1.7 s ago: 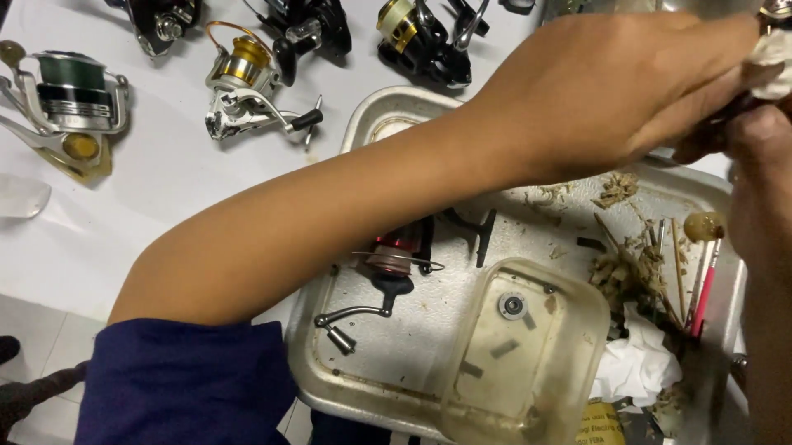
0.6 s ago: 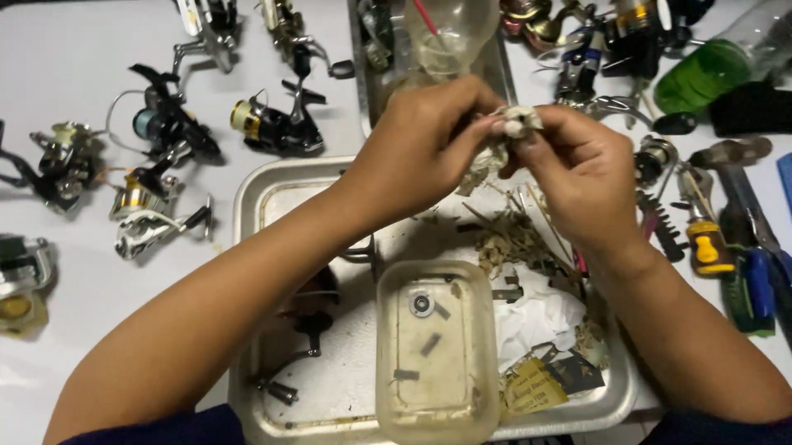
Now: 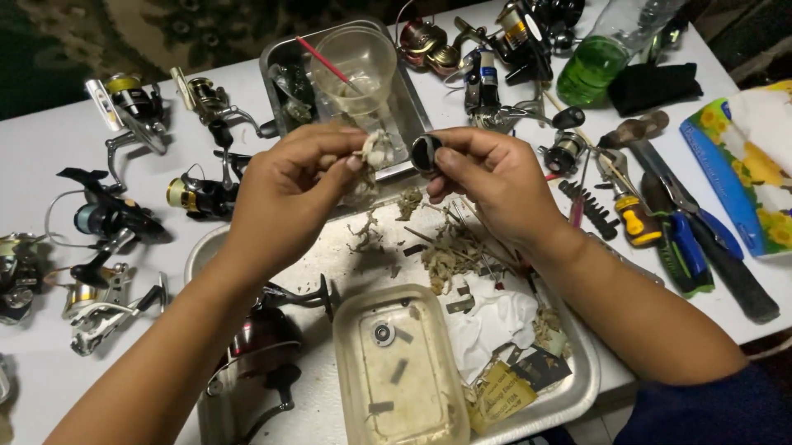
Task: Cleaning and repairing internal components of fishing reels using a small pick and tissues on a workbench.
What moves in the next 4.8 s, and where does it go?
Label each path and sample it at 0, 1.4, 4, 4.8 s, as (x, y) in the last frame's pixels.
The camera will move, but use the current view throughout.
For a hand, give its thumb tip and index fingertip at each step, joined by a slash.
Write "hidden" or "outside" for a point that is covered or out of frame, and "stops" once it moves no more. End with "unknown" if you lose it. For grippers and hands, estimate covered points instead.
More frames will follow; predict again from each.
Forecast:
soiled crumpled tissue: (369, 163) (398, 172) (356, 182) hidden
round black reel cap: (426, 153) (413, 162) hidden (245, 209)
left hand: (360, 165)/(372, 147) (387, 168)/(400, 131) (316, 143)/(316, 170) (268, 214)/(271, 198)
right hand: (437, 164)/(423, 139) (418, 163)/(409, 148) (386, 171)/(349, 174) (425, 371)/(401, 336)

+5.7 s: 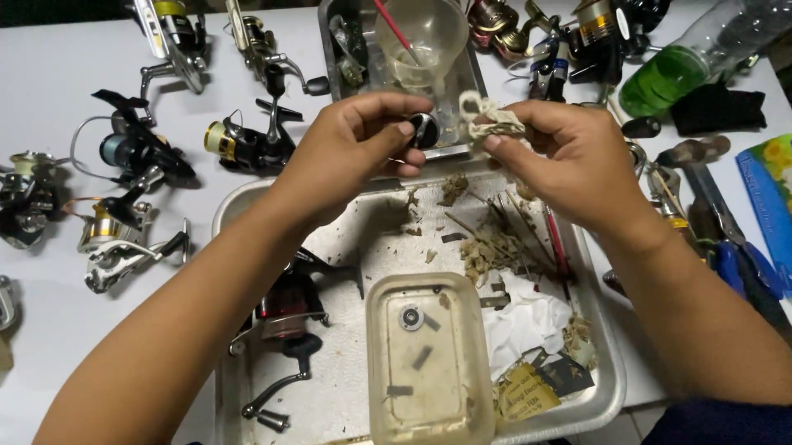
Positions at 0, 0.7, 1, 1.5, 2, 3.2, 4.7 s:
soiled crumpled tissue: (493, 124) (475, 152) (469, 154) (471, 156) (493, 139) (461, 192) (480, 200)
round black reel cap: (423, 130) (452, 127) (457, 143) (465, 155) (440, 152) (447, 161) (463, 163)
left hand: (409, 131)/(428, 108) (454, 134)/(449, 83) (454, 149)/(464, 127) (457, 159)/(471, 139) (429, 151)/(443, 134) (444, 164)/(458, 133) (452, 167)/(475, 83)
right hand: (487, 147)/(485, 143) (469, 136)/(456, 111) (460, 161)/(470, 150) (467, 178)/(489, 166) (490, 118)/(479, 120) (465, 162)/(466, 144) (474, 154)/(473, 148)

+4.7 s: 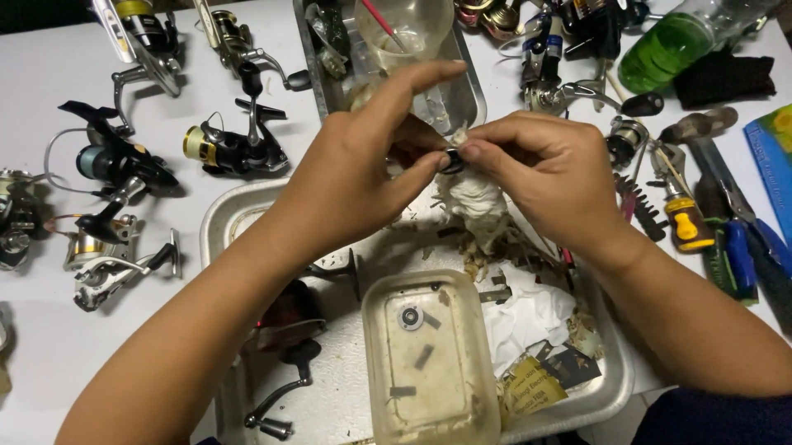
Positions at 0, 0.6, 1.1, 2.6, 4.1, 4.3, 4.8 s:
soiled crumpled tissue: (473, 198) (429, 203) (427, 170) (430, 179) (415, 212) (414, 284) (514, 257)
round black reel cap: (452, 161) (420, 163) (409, 170) (385, 154) hidden hidden hidden
left hand: (441, 165)/(459, 74) (415, 185)/(437, 139) (403, 187)/(421, 141) (378, 172)/(392, 121) (305, 158)/(358, 50) (298, 199)/(320, 60) (316, 225)/(339, 89)
right hand: (464, 149)/(462, 142) (432, 198)/(428, 182) (417, 174)/(413, 155) (440, 135)/(434, 127) (412, 241)/(410, 224) (424, 276)/(412, 254) (502, 249)/(502, 231)

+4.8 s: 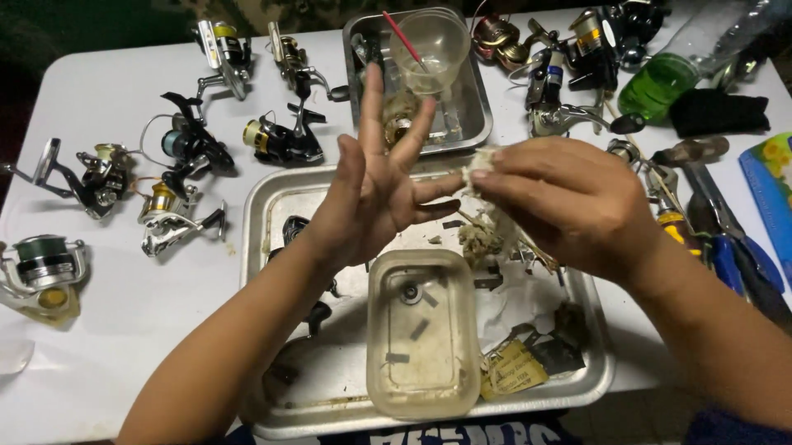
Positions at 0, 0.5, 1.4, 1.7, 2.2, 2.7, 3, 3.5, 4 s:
soiled crumpled tissue: (488, 204) (527, 213) hidden hidden (453, 161) (454, 181) (470, 194) (473, 188) (453, 158)
left hand: (337, 137)/(366, 71) (401, 134)/(414, 77) (488, 338)/(536, 253) (466, 322)/(516, 289) (437, 140)/(477, 128) (451, 165)/(471, 148) (448, 153)/(463, 146) (424, 147)/(458, 136) (458, 158)/(452, 158)
right hand: (480, 200)/(478, 181) (534, 193)/(532, 180) (490, 222)/(502, 233) (462, 211)/(496, 223) (474, 155)/(451, 134) (465, 160)/(464, 156) (471, 156)/(468, 144) (489, 138)/(480, 133) (481, 161)/(476, 154)

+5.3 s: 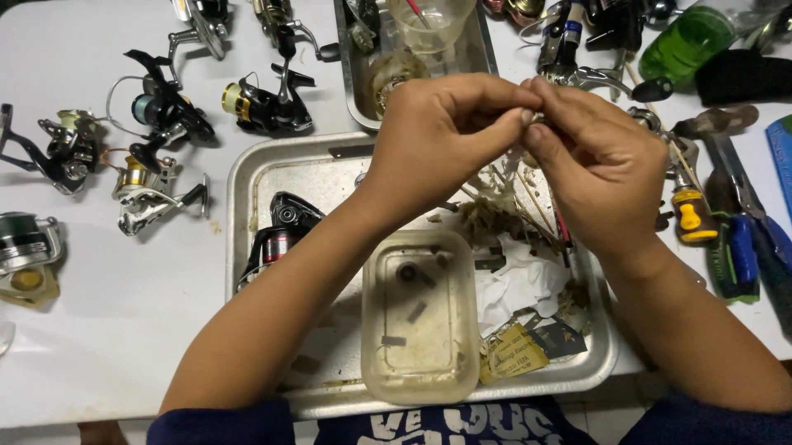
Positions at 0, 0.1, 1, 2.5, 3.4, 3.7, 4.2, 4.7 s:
soiled crumpled tissue: (517, 138) (518, 142) (483, 162) (487, 168) (439, 144) (430, 184) (491, 219) (480, 220)
left hand: (527, 114)/(539, 99) (523, 118)/(528, 100) (480, 203)/(494, 158) (462, 254)/(485, 171) (384, 95)/(441, 54) (361, 39)/(437, 23) (346, 172)/(385, 137) (305, 177)/(325, 175)
right hand: (525, 128)/(533, 92) (518, 125)/(530, 96) (489, 161)/(481, 139) (477, 162)/(484, 144) (444, 113)/(439, 96) (424, 161)/(418, 150) (521, 211)/(505, 196) (498, 224)/(486, 206)

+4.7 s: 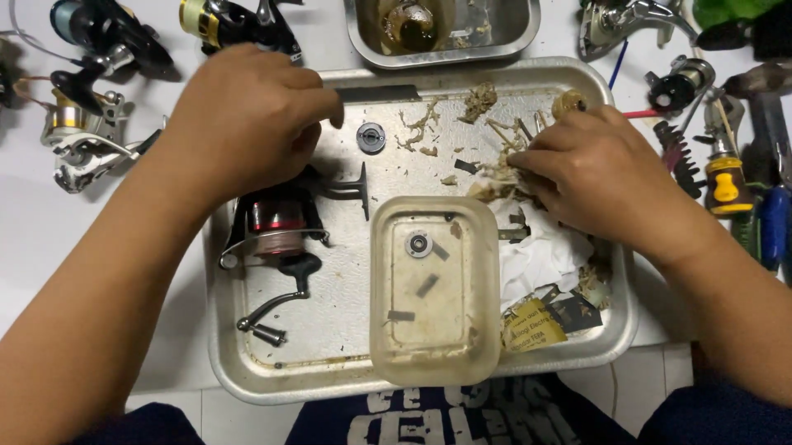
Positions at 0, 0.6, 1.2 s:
left hand: (298, 121)/(323, 119) (265, 113)/(265, 86) (285, 126)/(291, 19)
right hand: (523, 186)/(510, 163) (498, 151)/(522, 169) (475, 141)/(450, 55)

